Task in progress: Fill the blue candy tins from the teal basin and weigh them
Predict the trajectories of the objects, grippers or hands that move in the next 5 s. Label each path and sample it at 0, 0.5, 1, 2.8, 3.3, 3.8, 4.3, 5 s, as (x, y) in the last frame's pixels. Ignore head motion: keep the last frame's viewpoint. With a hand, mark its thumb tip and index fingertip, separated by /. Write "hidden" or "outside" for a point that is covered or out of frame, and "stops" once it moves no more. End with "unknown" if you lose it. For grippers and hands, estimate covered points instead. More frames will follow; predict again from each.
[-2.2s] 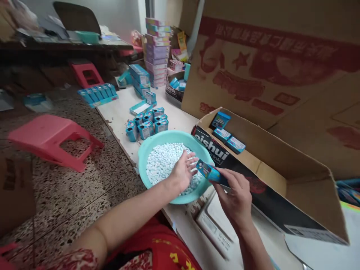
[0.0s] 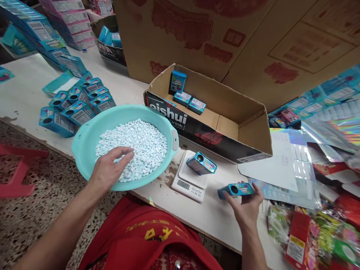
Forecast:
blue candy tin: (202, 163) (202, 163) (202, 163) (121, 90) (120, 93) stops
blue candy tin: (237, 191) (229, 196) (230, 196) hidden hidden (207, 165) (129, 149) (132, 145)
left hand: (133, 153)/(133, 153) (133, 153)/(132, 149) (184, 150)/(188, 140) (129, 97)/(129, 100) (161, 155)/(157, 146) (132, 154)/(131, 151) (108, 108)/(112, 114) (123, 107)/(122, 114)
right hand: (225, 191)/(250, 182) (222, 190)/(236, 192) (222, 190)/(229, 194) unknown

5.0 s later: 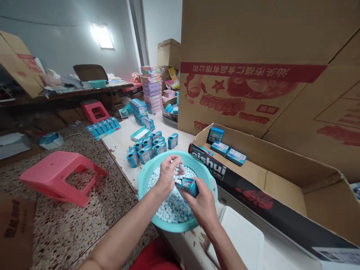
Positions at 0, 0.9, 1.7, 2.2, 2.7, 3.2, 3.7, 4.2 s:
blue candy tin: (187, 186) (188, 189) (197, 180) (200, 188) (188, 186) (188, 186) stops
left hand: (183, 157)/(179, 160) (187, 161)/(185, 164) (177, 194)/(173, 188) (180, 190)/(176, 190) (178, 155)/(176, 160) (183, 155)/(179, 160) (187, 153)/(182, 161) (190, 153)/(185, 161)
right hand: (184, 188)/(186, 182) (184, 191)/(186, 183) (192, 183)/(196, 176) (196, 187)/(200, 181) (183, 190)/(187, 184) (184, 188)/(187, 182) (186, 189)/(187, 184) (187, 188)/(189, 183)

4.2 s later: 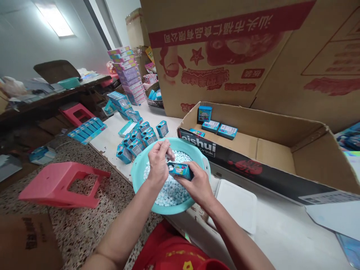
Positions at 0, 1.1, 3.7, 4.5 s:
blue candy tin: (180, 170) (209, 183) (239, 203) (239, 203)
blue candy tin: (227, 131) (227, 131) (213, 162) (200, 162)
left hand: (172, 140)/(169, 148) (168, 160)/(165, 157) (161, 160)/(162, 162) (160, 158)/(163, 160)
right hand: (177, 174)/(179, 169) (203, 187)/(209, 177) (215, 169)/(222, 148) (194, 169)/(203, 156)

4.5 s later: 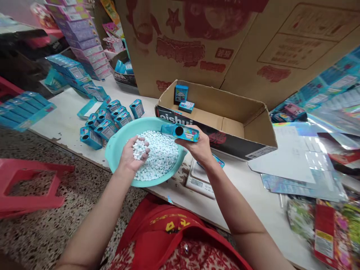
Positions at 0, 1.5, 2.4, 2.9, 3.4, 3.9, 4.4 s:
blue candy tin: (181, 133) (155, 144) (155, 144) (156, 148) (169, 139) (166, 143) (156, 147)
handful of white candies: (140, 149) (138, 136) hidden hidden hidden (139, 147) (138, 136)
left hand: (138, 137)/(141, 139) (140, 116)/(139, 124) (146, 118)/(147, 125) (139, 116)/(140, 124) (161, 166)/(159, 157) (147, 144)/(146, 144) (137, 121)/(137, 129)
right hand: (175, 141)/(182, 129) (149, 149)/(155, 145) (150, 149)/(155, 145) (152, 151)/(156, 144) (165, 140)/(170, 134) (161, 144)/(167, 138) (151, 151)/(155, 145)

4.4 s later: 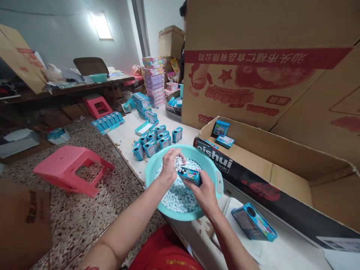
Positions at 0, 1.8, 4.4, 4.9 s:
blue candy tin: (190, 175) (189, 176) outside outside
left hand: (183, 149)/(180, 155) (187, 155)/(183, 156) (167, 139)/(166, 145) (183, 165)/(181, 167)
right hand: (186, 179)/(190, 174) (181, 179)/(187, 176) outside outside

